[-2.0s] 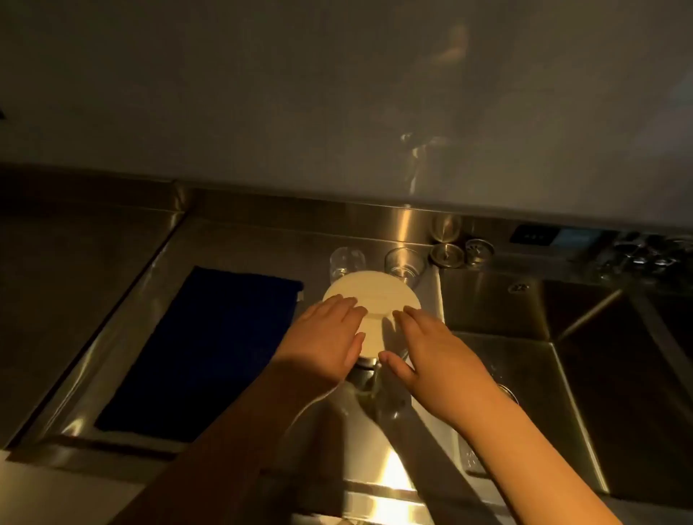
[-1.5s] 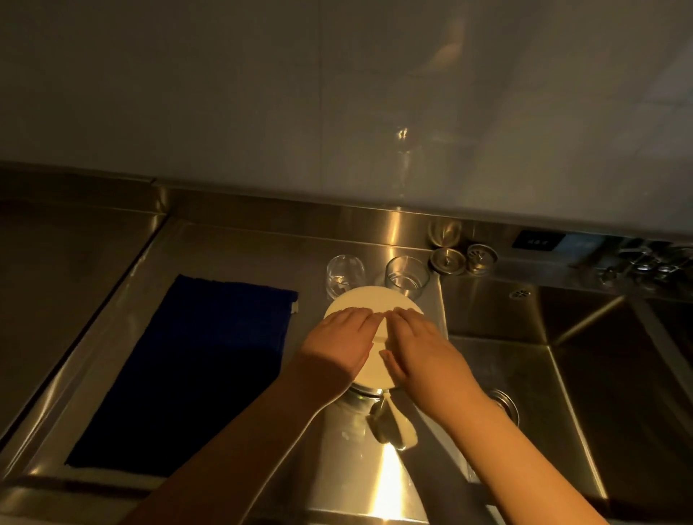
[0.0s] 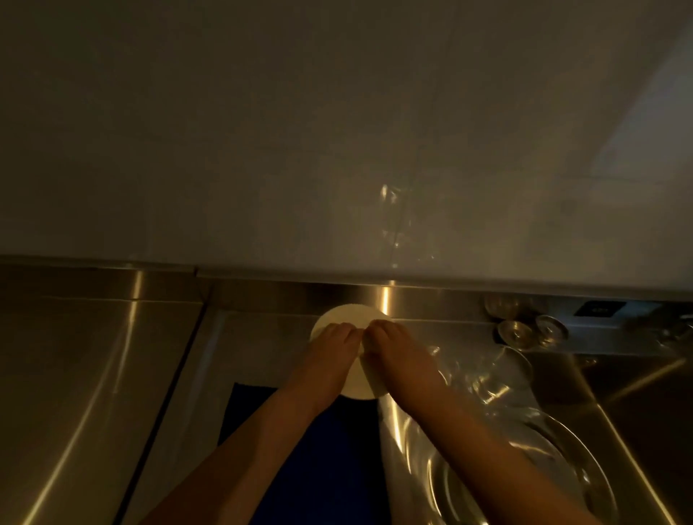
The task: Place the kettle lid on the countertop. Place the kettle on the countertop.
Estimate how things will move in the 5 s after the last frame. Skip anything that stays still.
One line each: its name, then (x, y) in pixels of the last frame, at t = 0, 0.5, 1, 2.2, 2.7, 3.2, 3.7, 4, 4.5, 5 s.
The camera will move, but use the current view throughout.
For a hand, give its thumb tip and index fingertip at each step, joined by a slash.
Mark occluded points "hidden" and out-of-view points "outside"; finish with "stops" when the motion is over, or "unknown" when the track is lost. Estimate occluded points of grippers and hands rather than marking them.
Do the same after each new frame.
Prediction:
round cream kettle lid: (355, 350) (325, 340) stops
glass kettle with cream handle and base: (511, 476) (511, 476) (511, 476) (511, 476) (511, 476) (498, 455) (498, 466) (476, 459) (372, 459) (324, 440)
left hand: (359, 361)/(364, 324) (323, 356)/(334, 320) (323, 342)/(332, 320) (373, 361)/(379, 325) (527, 492)/(551, 450) outside outside outside outside/(392, 520) (289, 523)/(314, 489)
right hand: (364, 357)/(364, 326) (333, 346)/(334, 321) (332, 345)/(332, 318) (385, 362)/(384, 334) (540, 499)/(534, 445) outside outside outside outside outside

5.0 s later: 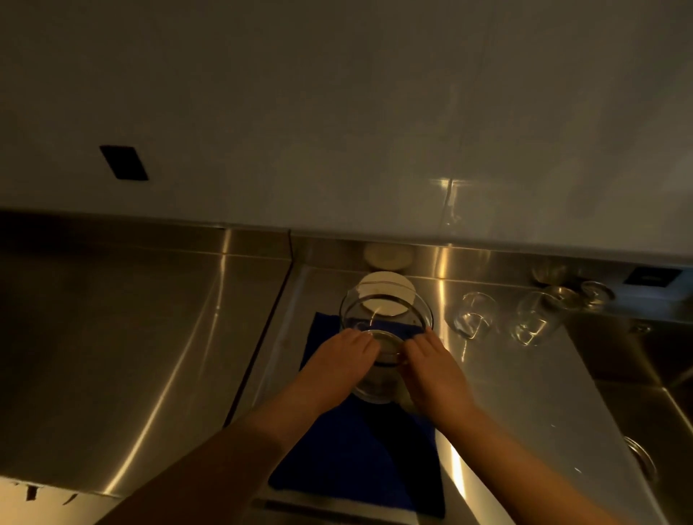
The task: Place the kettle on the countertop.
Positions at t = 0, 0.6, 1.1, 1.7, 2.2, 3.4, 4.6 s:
glass kettle with cream handle and base: (384, 344) (384, 348) (378, 368) (372, 364) (368, 359) (353, 345) (381, 336)
left hand: (363, 362)/(379, 345) (364, 359)/(378, 343) (365, 352)/(374, 344) (362, 352)/(386, 311) (369, 334)/(376, 295) (368, 315)/(390, 287) (368, 333)/(390, 292)
right hand: (398, 379)/(398, 360) (392, 375)/(393, 358) (388, 361)/(382, 340) (391, 388)/(394, 328) (392, 377)/(396, 318) (365, 345)/(374, 301) (409, 335)/(396, 292)

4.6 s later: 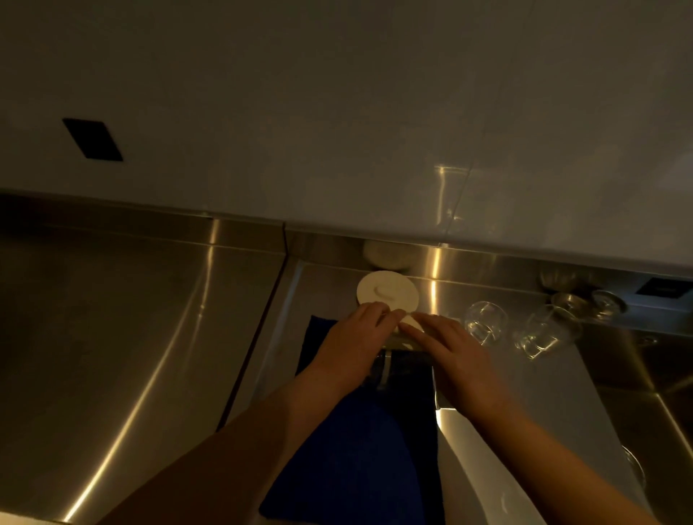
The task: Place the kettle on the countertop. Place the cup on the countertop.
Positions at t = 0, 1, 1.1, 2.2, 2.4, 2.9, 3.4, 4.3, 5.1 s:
glass kettle with cream handle and base: (384, 353) (372, 347) (374, 346) (393, 336) (408, 329) (397, 334) (393, 337) stops
left hand: (373, 357)/(398, 312) (367, 342)/(377, 298) (370, 337)/(378, 298) (391, 327)/(388, 291) (387, 315)/(392, 287) (359, 337)/(372, 299) (373, 354)/(397, 316) (481, 339)/(476, 301) (556, 337)/(554, 339)
right hand: (418, 362)/(408, 318) (368, 365)/(383, 300) (364, 364)/(381, 299) (398, 356)/(409, 311) (404, 346)/(414, 301) (382, 359)/(386, 319) (395, 365)/(404, 327) (489, 357)/(490, 324) (559, 354)/(561, 328)

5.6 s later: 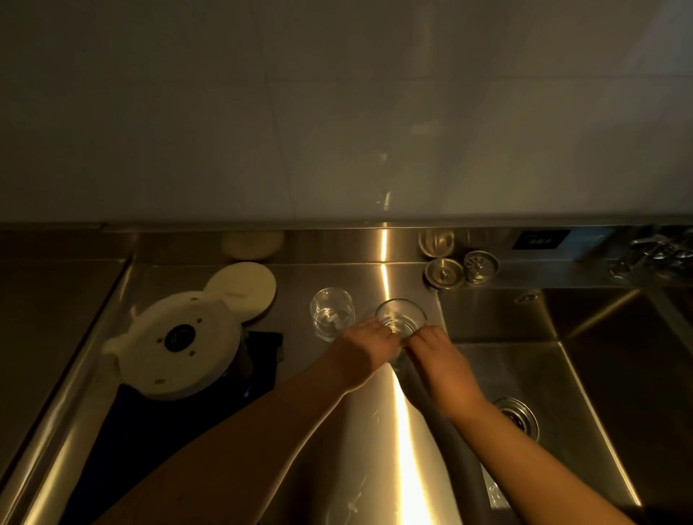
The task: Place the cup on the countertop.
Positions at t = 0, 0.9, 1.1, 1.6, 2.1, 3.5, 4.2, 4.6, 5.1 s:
clear glass cup: (400, 325) (245, 435) (197, 478) (173, 515) (143, 515) (169, 497) (169, 469) (193, 468) (165, 465)
left hand: (385, 343)/(385, 353) (200, 495)/(228, 473) outside outside outside (113, 522)/(120, 478) (125, 492)/(129, 439) (158, 486)/(173, 434) (291, 449)/(300, 406)
right hand: (404, 360)/(401, 341) (222, 509)/(219, 488) outside outside outside outside/(137, 480) (126, 507)/(135, 456) (174, 502)/(175, 462) (329, 450)/(339, 410)

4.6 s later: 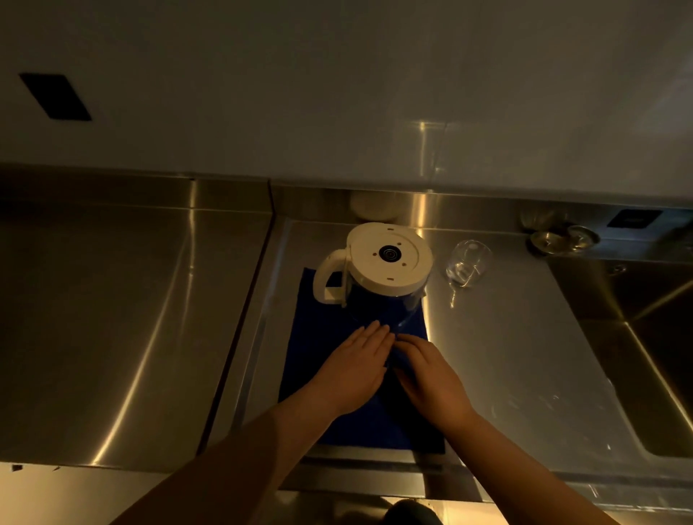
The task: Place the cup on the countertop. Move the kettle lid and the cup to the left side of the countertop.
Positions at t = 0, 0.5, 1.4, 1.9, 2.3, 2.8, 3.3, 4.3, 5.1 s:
round cream kettle lid: hidden (394, 226) (394, 226) (394, 226) (387, 228) (382, 231) (346, 191) outside outside
clear glass cup: (388, 360) (370, 355) stops
small rounded clear glass cup: (467, 263) (467, 263) (467, 263) (461, 262) (458, 262) (461, 261) (466, 226) outside outside
left hand: (386, 359)/(393, 323) (462, 354)/(461, 324) (434, 226)/(433, 209) (391, 229)/(399, 216) (378, 243)/(391, 235) (372, 257)/(387, 240) (336, 214)/(349, 192) outside outside
right hand: (394, 374)/(392, 345) (488, 359)/(487, 334) (471, 258)/(475, 233) (450, 260)/(456, 236) (449, 263)/(452, 241) (447, 264)/(454, 241) (450, 239)/(451, 212) outside outside

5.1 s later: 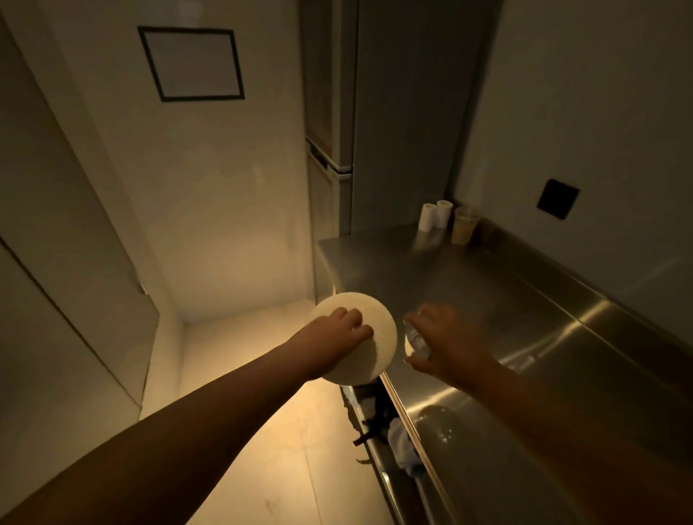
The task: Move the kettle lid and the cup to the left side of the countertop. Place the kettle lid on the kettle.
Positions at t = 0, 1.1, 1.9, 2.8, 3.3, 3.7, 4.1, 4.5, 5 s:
round cream kettle lid: (352, 338) (356, 240) (351, 244) (354, 249) hidden hidden hidden hidden hidden
small rounded clear glass cup: (420, 340) (400, 244) (393, 243) (397, 244) hidden hidden hidden hidden hidden
left hand: (342, 360)/(369, 319) (351, 260)/(372, 251) (351, 262)/(367, 259) (407, 358)/(433, 355) outside outside outside unknown
right hand: (402, 358)/(402, 315) (392, 249)/(404, 235) (384, 249)/(403, 236) (410, 399)/(445, 398) outside outside outside unknown

